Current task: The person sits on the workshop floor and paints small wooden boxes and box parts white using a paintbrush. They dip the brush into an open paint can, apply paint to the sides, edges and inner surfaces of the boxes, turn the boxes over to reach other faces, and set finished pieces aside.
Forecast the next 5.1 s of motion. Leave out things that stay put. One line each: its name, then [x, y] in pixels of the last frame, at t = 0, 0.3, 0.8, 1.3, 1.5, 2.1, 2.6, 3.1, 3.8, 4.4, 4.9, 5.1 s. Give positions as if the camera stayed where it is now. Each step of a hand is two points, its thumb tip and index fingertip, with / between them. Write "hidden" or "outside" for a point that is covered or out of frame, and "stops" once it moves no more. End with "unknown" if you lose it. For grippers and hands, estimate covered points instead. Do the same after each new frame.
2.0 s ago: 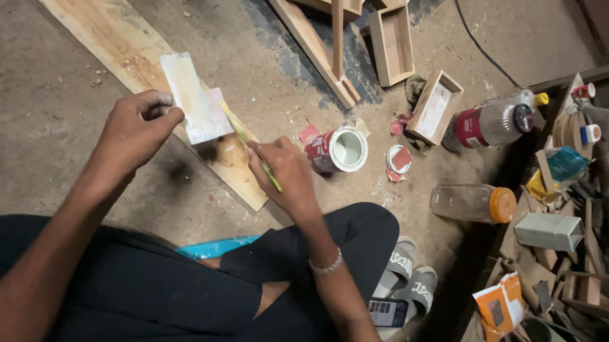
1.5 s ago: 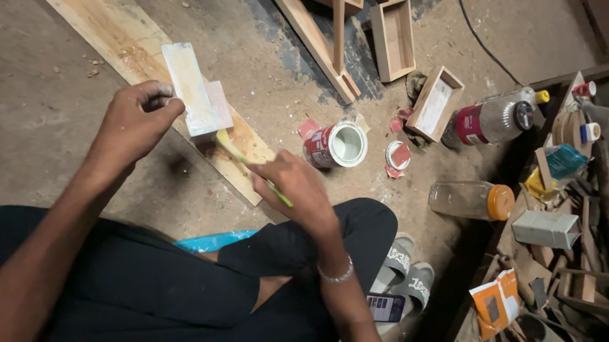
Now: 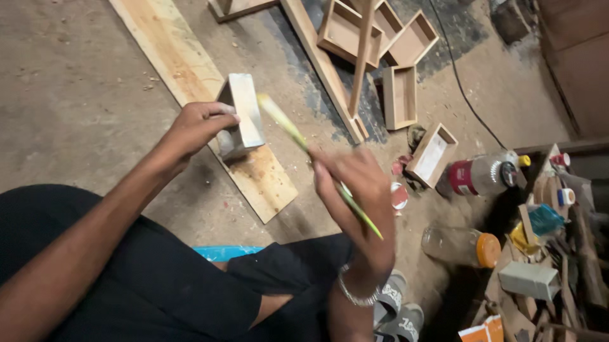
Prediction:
white-painted wooden box: [240, 116] [238, 117] [232, 118] [234, 118] [239, 120] [259, 145] [247, 134] stops
yellow-green paintbrush: [320, 164] [287, 178] [285, 170] [290, 194] [277, 210] [330, 232] [299, 213] [298, 146] [305, 156] [297, 154] [299, 188] [290, 176]
left hand: [236, 120]/[241, 121] [217, 100]/[234, 112] [218, 98]/[232, 109] [234, 112]/[241, 119] [238, 114]/[247, 121] [238, 124]/[248, 126] [220, 97]/[225, 97] [220, 101]/[223, 102] [224, 101]/[230, 101] stops
right hand: [321, 174]/[316, 153] [285, 189]/[279, 171] [283, 180]/[279, 162] [294, 211]/[295, 194] [278, 234]/[280, 216] [335, 249]/[335, 231] [302, 223]/[298, 210] [308, 165]/[299, 147] [314, 182]/[308, 161] [304, 179]/[298, 161] [302, 201]/[294, 182] [299, 198]/[291, 181]

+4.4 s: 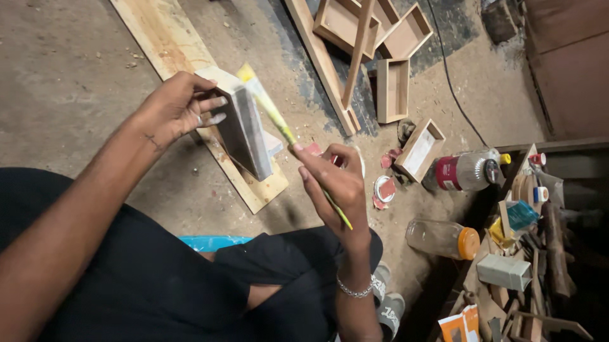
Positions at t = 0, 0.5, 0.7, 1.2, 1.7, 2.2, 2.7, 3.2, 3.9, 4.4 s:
white-painted wooden box: [239, 125] [239, 125] [238, 125] [240, 124] [240, 125] [235, 109] [221, 99] [222, 98] [222, 99] [220, 113]
yellow-green paintbrush: [296, 146] [296, 181] [287, 169] [297, 149] [310, 204] [306, 171] [310, 209] [325, 163] [286, 137] [285, 148]
left hand: [212, 84]/[218, 84] [213, 85]/[220, 85] [213, 84]/[220, 84] [212, 83]/[217, 83] [216, 83]/[222, 83] [211, 54]/[214, 55] [189, 50]/[197, 60] [191, 48]/[180, 68] [188, 63]/[185, 49] [195, 65]/[195, 57]
right hand: [303, 172]/[297, 154] [300, 194]/[292, 174] [296, 191]/[289, 174] [303, 172]/[297, 150] [310, 207]/[303, 196] [309, 181]/[307, 164] [311, 207]/[305, 199] [328, 175]/[325, 160] [249, 142]/[274, 140] [259, 151]/[279, 153]

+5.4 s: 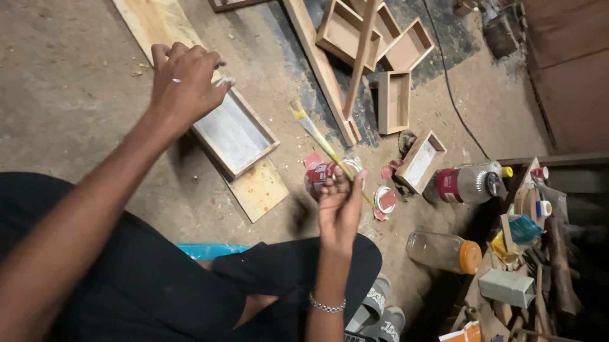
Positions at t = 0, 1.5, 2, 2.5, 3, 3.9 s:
yellow-green paintbrush: [333, 155] [401, 207] [411, 217] [360, 171] [258, 124] [224, 104]
left hand: [231, 84]/[218, 64] [188, 88]/[171, 75] [189, 94]/[173, 78] [176, 77]/[155, 67] [172, 95]/[155, 84] [182, 90]/[170, 91]
right hand: [365, 175]/[346, 165] [410, 202]/[402, 206] [417, 213]/[407, 213] [381, 176]/[365, 171] [251, 120]/[249, 122] [222, 103]/[226, 102]

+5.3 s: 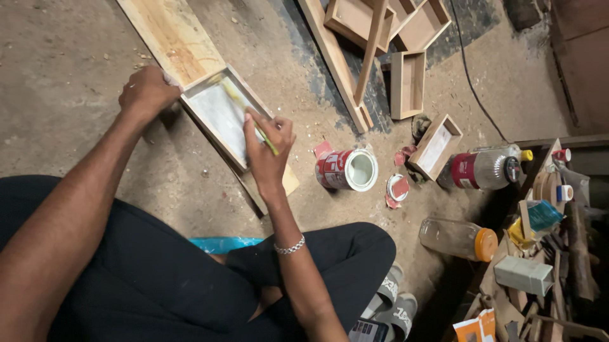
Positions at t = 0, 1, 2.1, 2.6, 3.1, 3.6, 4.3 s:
yellow-green paintbrush: [251, 118] [247, 115] [245, 124] [245, 115] [230, 123] [234, 121] [219, 122]
left hand: [184, 88]/[171, 79] [183, 88]/[169, 79] [181, 69]/[160, 61] [178, 66]/[164, 62] [165, 63]/[163, 50] [180, 55]/[159, 55] [162, 46]/[156, 35]
right hand: [245, 123]/[248, 111] [242, 123]/[245, 113] [241, 125]/[243, 113] [242, 123]/[242, 108] [231, 129]/[231, 114] [229, 126]/[229, 111] [216, 127]/[211, 111]

